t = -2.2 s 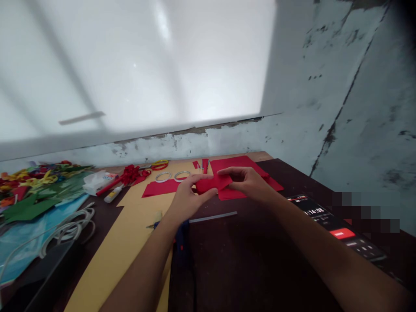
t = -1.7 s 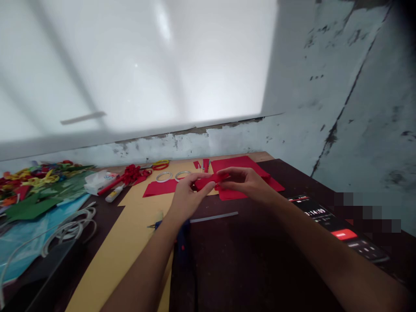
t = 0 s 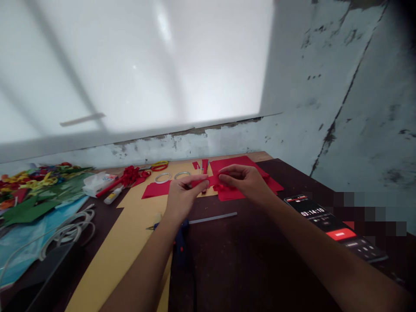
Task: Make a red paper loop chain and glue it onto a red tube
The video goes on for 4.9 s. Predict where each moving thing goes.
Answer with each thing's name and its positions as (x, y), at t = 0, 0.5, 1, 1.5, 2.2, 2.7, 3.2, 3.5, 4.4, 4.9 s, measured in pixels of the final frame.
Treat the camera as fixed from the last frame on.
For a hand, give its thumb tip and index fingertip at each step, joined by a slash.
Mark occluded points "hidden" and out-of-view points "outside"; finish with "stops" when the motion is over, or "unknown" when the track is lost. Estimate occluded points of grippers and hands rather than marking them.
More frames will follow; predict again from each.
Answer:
small red paper strip: (211, 180) (211, 181) (211, 182) (211, 183) (212, 182) (212, 182) (212, 182) (212, 182) (214, 190) (213, 191)
right hand: (220, 178)/(219, 174) (220, 179)/(219, 176) (217, 182)/(217, 180) (219, 180)/(218, 178) (219, 180)/(219, 180) (219, 181)/(218, 181) (218, 180)/(217, 177) (218, 180)/(217, 178) (219, 193)/(216, 193) (216, 191)/(214, 194)

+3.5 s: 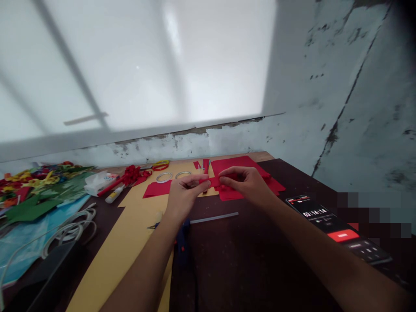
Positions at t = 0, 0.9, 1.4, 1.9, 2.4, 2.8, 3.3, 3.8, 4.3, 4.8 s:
small red paper strip: (213, 182) (215, 189) (214, 191) (216, 185) (215, 185) (216, 184) (216, 182) stops
left hand: (211, 183)/(209, 177) (214, 186)/(210, 177) (213, 187)/(209, 178) (217, 186)/(215, 193) (220, 192)/(219, 197) (221, 194)/(222, 201) (220, 197)/(220, 204) (224, 204)/(224, 212) (224, 194)/(224, 203) (224, 197)/(224, 204)
right hand: (220, 180)/(219, 177) (220, 192)/(218, 193) (218, 190)/(215, 194) (220, 183)/(218, 188) (217, 182)/(216, 186) (217, 181)/(217, 182) (217, 177)/(217, 179) stops

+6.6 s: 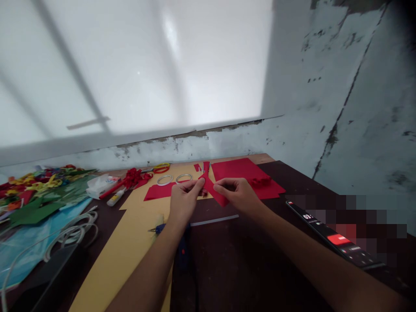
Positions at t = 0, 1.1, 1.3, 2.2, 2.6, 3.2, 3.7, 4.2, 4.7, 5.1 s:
left hand: (206, 181)/(208, 185) (219, 197)/(217, 186) (219, 195)/(217, 186) (217, 191)/(216, 185) stops
right hand: (214, 187)/(212, 190) (222, 186)/(220, 189) (222, 187)/(219, 188) (221, 186)/(218, 186) (220, 188)/(216, 184) (219, 186)/(217, 183) (220, 185)/(215, 183) (219, 187)/(217, 185) stops

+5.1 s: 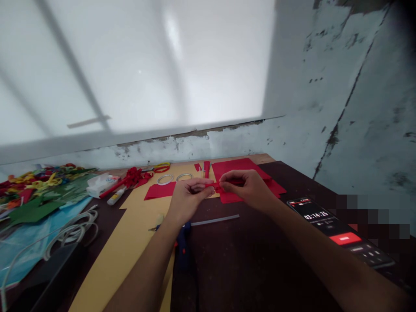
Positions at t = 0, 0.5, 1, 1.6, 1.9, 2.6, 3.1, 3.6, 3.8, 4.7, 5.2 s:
left hand: (215, 189)/(214, 183) (213, 185)/(211, 181) (213, 185)/(212, 180) (214, 185)/(213, 181) (215, 187)/(215, 182) (216, 188)/(215, 184) (213, 185)/(212, 182) (208, 182)/(205, 179) (208, 183)/(205, 180) (218, 189)/(219, 193) (213, 187)/(212, 184)
right hand: (220, 185)/(220, 184) (220, 183)/(219, 180) (219, 184)/(217, 179) (218, 186)/(216, 179) (218, 186)/(216, 181) (221, 183)/(217, 180) (226, 176)/(221, 174) (223, 180)/(222, 180) (222, 182)/(221, 181) (220, 190)/(219, 193) (221, 183)/(220, 179)

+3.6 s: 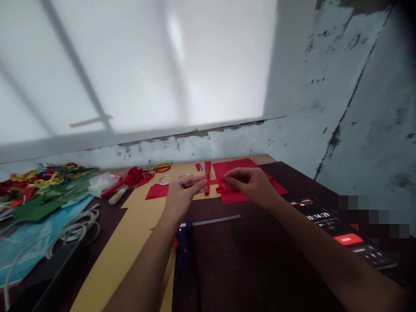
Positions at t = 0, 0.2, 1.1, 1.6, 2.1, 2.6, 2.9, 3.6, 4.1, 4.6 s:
left hand: (210, 182)/(207, 179) (209, 183)/(207, 180) (219, 189)/(221, 193) (215, 187)/(213, 184) (214, 187)/(212, 179) (215, 187)/(211, 179) (215, 187)/(210, 178) (209, 184)/(210, 177) (210, 179)/(209, 180) (217, 188)/(219, 189)
right hand: (225, 180)/(224, 180) (224, 182)/(223, 181) (221, 190)/(220, 193) (222, 183)/(222, 179) (223, 181)/(221, 180) (224, 179)/(223, 182) (225, 179)/(224, 181) (234, 175)/(229, 170) (228, 175)/(226, 175) (220, 186)/(216, 186)

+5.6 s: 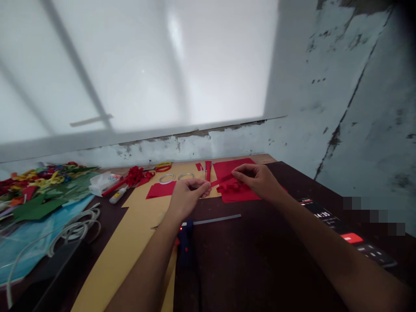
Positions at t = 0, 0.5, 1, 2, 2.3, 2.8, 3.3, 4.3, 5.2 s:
small red paper strip: (220, 180) (221, 187) (218, 181) (224, 193) (222, 189) (214, 189) stops
left hand: (215, 184)/(212, 189) (220, 190)/(219, 199) (214, 183)/(212, 187) (216, 183)/(215, 182) (216, 191)/(220, 187) (214, 191)/(218, 197) (214, 181)/(224, 190) (214, 181)/(225, 182) (215, 184)/(222, 198)
right hand: (233, 173)/(233, 176) (226, 181)/(224, 182) (229, 174)/(227, 178) (220, 185)/(218, 200) (224, 191)/(228, 198) (216, 193)/(221, 201) (216, 188)/(216, 199) (216, 187)/(216, 199) (216, 186)/(217, 202)

